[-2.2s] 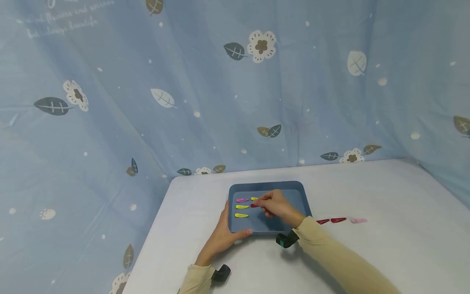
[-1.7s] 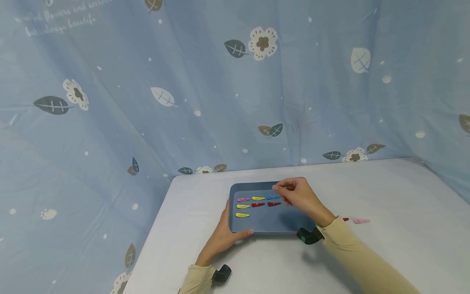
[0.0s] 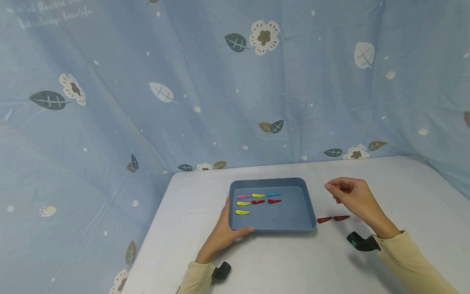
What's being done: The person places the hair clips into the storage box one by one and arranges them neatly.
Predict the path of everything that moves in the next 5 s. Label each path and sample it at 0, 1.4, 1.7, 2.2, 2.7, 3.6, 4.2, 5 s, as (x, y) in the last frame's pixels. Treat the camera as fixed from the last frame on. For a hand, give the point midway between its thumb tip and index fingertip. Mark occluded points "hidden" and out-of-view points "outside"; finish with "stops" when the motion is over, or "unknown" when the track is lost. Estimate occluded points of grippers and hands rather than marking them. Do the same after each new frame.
right hand: (327, 189) (329, 209) (330, 211) (330, 216) (331, 219) (332, 223) (332, 224) (333, 219)

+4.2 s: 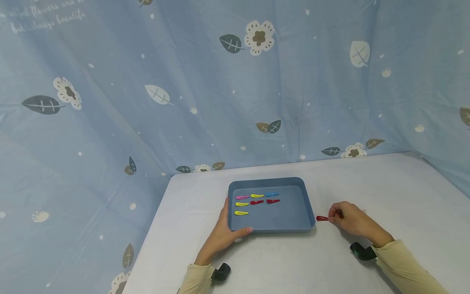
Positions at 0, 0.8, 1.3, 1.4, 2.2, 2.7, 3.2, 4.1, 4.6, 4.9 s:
red hair clip: (322, 218) (322, 214) (322, 212) (322, 211) (320, 207) (313, 204) (299, 202) (278, 201) (269, 201) (267, 200)
right hand: (331, 223) (331, 218) (332, 216) (332, 215) (330, 210) (322, 209) (308, 206) (289, 205) (278, 205) (279, 204)

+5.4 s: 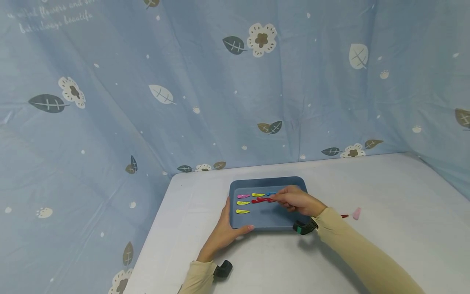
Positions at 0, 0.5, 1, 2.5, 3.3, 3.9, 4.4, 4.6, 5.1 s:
red hair clip: (264, 199) (261, 201) (258, 201) (258, 204) (259, 208) stops
right hand: (270, 203) (267, 204) (264, 204) (264, 206) (264, 209) (264, 210) (264, 210) (266, 209) (265, 200)

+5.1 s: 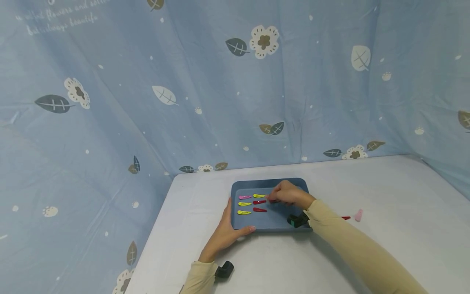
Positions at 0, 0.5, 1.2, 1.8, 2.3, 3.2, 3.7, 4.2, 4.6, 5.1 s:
right hand: (267, 201) (274, 193) (300, 187) (329, 186) (346, 190) (362, 205) (363, 211) stops

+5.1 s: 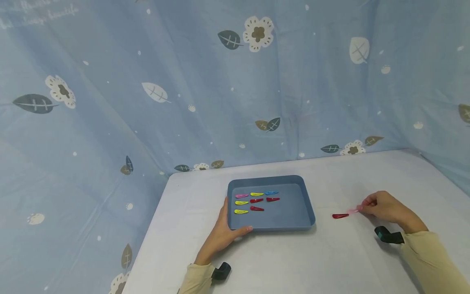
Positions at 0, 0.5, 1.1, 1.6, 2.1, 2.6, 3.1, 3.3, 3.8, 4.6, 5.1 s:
light pink hair clip: (354, 211) (352, 205) (350, 202) (345, 199) (337, 196) (329, 196) (319, 195) (312, 195) (299, 196) (283, 198) (276, 199)
right hand: (363, 211) (362, 206) (360, 203) (355, 201) (345, 200) (338, 200) (326, 199) (319, 199) (307, 200) (291, 202) (284, 201)

